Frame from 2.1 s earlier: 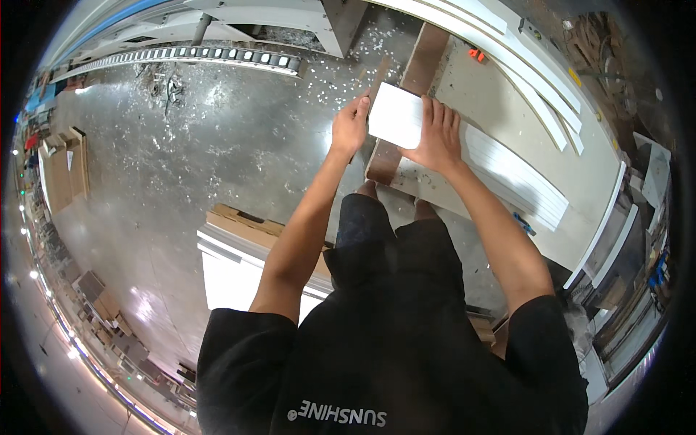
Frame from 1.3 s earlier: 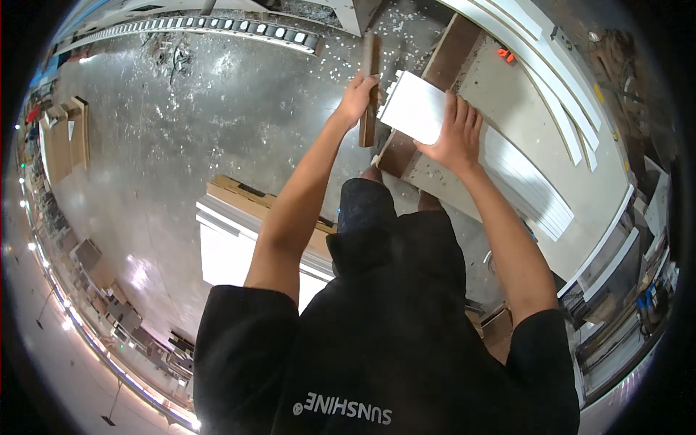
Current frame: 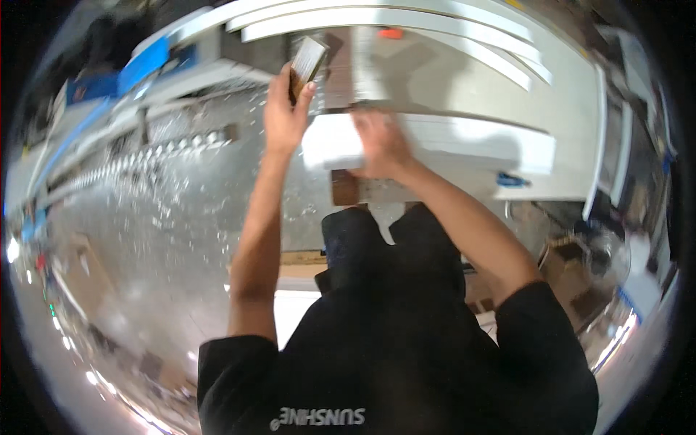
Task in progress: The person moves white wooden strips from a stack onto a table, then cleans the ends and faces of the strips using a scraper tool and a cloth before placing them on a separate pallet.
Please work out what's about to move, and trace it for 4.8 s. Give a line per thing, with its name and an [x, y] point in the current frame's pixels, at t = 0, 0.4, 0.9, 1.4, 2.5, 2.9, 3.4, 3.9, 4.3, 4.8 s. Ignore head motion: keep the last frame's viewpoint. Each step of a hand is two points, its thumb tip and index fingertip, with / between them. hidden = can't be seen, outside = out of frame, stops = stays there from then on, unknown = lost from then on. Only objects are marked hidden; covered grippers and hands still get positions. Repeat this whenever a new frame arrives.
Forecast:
bundle of white wooden strips: [435, 139] [451, 142] [440, 143] [440, 140] [421, 140] [443, 142] [456, 144] [442, 141] stops
brown wooden block: [306, 67] [424, 102] [431, 102] stops
blue-handled scraper: [512, 181] [512, 181] [500, 192] [386, 109] [350, 47] [433, 47] [515, 17] [190, 16] [328, 72] outside
white wooden strip: [315, 8] [315, 8] [315, 8] [315, 8] [392, 22] [424, 21] outside outside [392, 58] [416, 79]
white wooden strip: hidden hidden hidden hidden outside outside outside outside outside [257, 3]
left hand: [312, 86]/[293, 70] [467, 129]/[469, 114] [498, 190]/[504, 179] [376, 141]/[376, 122] [341, 51]/[326, 40] [430, 57]/[433, 26] [503, 4]/outside [130, 15]/outside [282, 51]/[298, 52] [293, 14]/outside
right hand: [350, 167]/[349, 116] [334, 154]/[344, 111] [334, 162]/[338, 112] [345, 163]/[348, 112] [354, 169]/[351, 112] [351, 172]/[351, 124] [339, 172]/[339, 123] [338, 172]/[341, 116] [337, 176]/[339, 118] [346, 171]/[344, 115]

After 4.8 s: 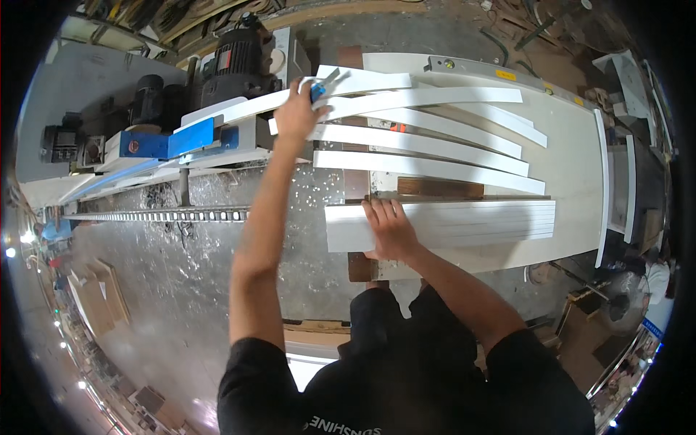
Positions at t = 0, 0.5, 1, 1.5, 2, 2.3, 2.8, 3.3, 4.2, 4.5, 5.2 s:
bundle of white wooden strips: [446, 224] [450, 225] [450, 224] [446, 225] [419, 224] [408, 227] [404, 226] [404, 226] [410, 223] [414, 223] [448, 219]
blue-handled scraper: [322, 88] [389, 90] [416, 105] [435, 123] [331, 267] [340, 256] [340, 247] [338, 240] [339, 214] [340, 202] [392, 236]
white wooden strip: [296, 96] [359, 95] [393, 114] [418, 136] [423, 119] stops
left hand: [325, 110]/[305, 89] [385, 110]/[378, 80] [418, 134]/[403, 98] [440, 143]/[415, 117] [326, 270]/[331, 259] [342, 262]/[344, 249] [339, 252]/[346, 242] [337, 245]/[344, 235] [336, 219]/[343, 209] [336, 211]/[342, 201] [418, 281]/[419, 266]
right hand: [367, 250]/[366, 202] [362, 251]/[361, 205] [360, 250]/[359, 205] [367, 252]/[364, 209] [377, 245]/[372, 198] [380, 242]/[372, 196] [380, 243]/[372, 197] [379, 242]/[372, 198] [378, 243]/[374, 199] [375, 244]/[373, 198] [376, 251]/[370, 200]

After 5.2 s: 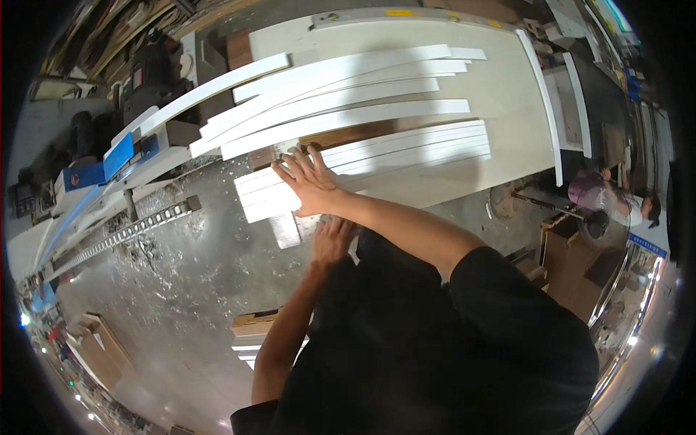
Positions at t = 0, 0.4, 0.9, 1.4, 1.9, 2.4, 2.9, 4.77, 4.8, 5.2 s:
bundle of white wooden strips: [364, 163] [371, 162] [363, 169] [295, 315] [285, 399] [305, 402] [303, 396] [245, 426] [245, 427] [254, 426]
blue-handled scraper: [313, 194] [349, 207] [349, 207] hidden hidden hidden hidden hidden hidden hidden
left hand: [354, 234]/[350, 219] [350, 253]/[336, 241] [376, 224]/[360, 209] [343, 315]/[305, 290] [293, 397]/[279, 384] [313, 408]/[309, 397] [320, 401]/[317, 393] [251, 428]/[256, 419] [251, 429]/[255, 420] [257, 429]/[259, 421]
right hand: [300, 212]/[279, 163] [376, 187]/[347, 144] [391, 189]/[348, 151] [333, 337]/[283, 309] [302, 397]/[271, 387] [234, 366]/[236, 364] [228, 386]/[232, 376] [212, 426]/[220, 420] stops

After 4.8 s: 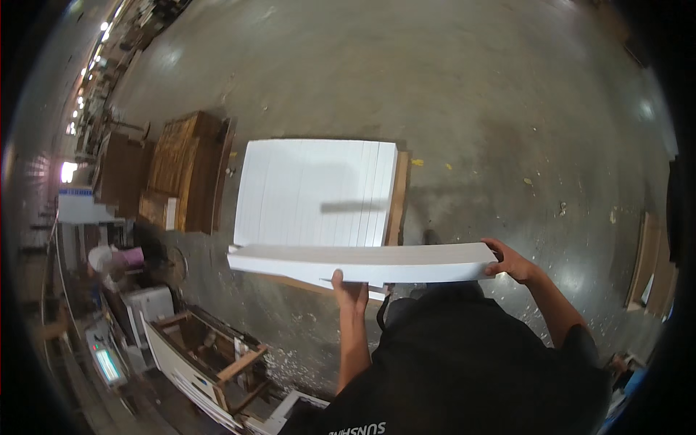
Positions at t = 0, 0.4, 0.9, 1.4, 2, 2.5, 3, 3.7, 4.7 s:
bundle of white wooden strips: [364, 263] [365, 233] [353, 153] [334, 140] [333, 140] [341, 146] [343, 145] [339, 146] [337, 143]
left hand: [336, 272]/[345, 256] [354, 234]/[365, 222] [339, 169]/[347, 167] [317, 151]/[325, 150] [311, 148]/[319, 147] [320, 148]/[326, 157] [325, 147]/[331, 156] [321, 149]/[327, 155] [320, 144]/[325, 151]
right hand: [484, 275]/[480, 243] [498, 252]/[490, 226] [445, 171]/[448, 165] [402, 153]/[408, 150] [385, 150]/[389, 149] [390, 157]/[393, 156] [396, 156]/[397, 155] [400, 160]/[403, 159] [399, 152]/[402, 156]

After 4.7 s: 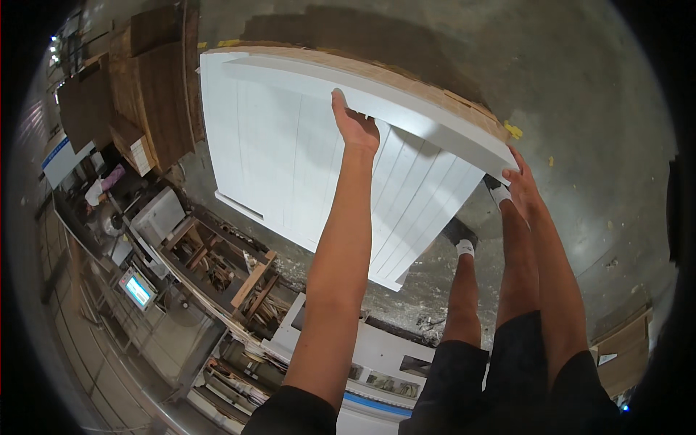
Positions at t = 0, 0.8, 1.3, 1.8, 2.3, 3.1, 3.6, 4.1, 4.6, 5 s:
bundle of white wooden strips: [375, 103] [377, 100] [382, 105] [385, 102] [362, 76] stops
left hand: [332, 91]/[347, 84] [333, 89]/[348, 81] [331, 90]/[348, 83] [336, 114]/[350, 108] [434, 251]/[438, 236] [429, 355]/[436, 341] [366, 377]/[363, 367] [416, 373]/[414, 368] [320, 326]/[326, 321] [232, 309]/[233, 305]
right hand: [503, 171]/[501, 144] [506, 171]/[503, 144] [501, 171]/[499, 143] [503, 169]/[499, 142] [529, 174]/[530, 161] [532, 287]/[540, 259] [434, 329]/[437, 308] [348, 318]/[348, 303] [285, 300]/[287, 290] [270, 252]/[277, 247]

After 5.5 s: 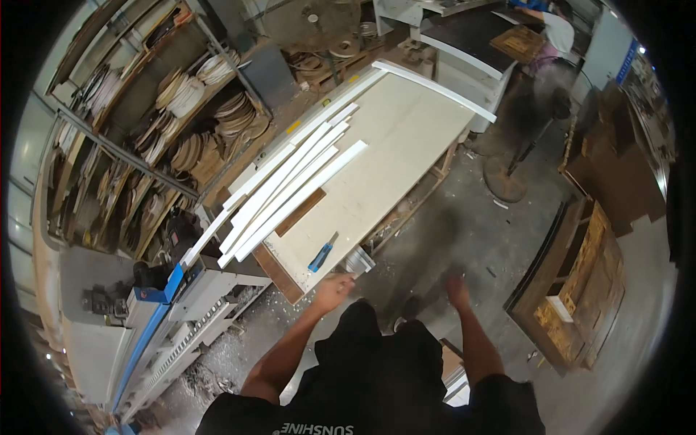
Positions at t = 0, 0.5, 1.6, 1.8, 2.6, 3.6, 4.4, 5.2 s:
white wooden strip: [313, 120] [313, 120] [310, 152] [291, 167] [275, 186] [295, 203] [324, 235] [330, 240]
left hand: [348, 291]/[348, 283] [336, 234]/[335, 230] [284, 171]/[275, 164] [261, 195]/[250, 187] [257, 204]/[247, 194] [260, 232]/[251, 218] [282, 260]/[275, 246] [297, 271]/[286, 259]
right hand: [438, 288]/[439, 285] [422, 240]/[425, 233] [360, 194]/[363, 172] [361, 194]/[364, 171] [364, 190]/[365, 166] [315, 168]/[300, 162] [351, 189]/[340, 187] [354, 201]/[346, 198]

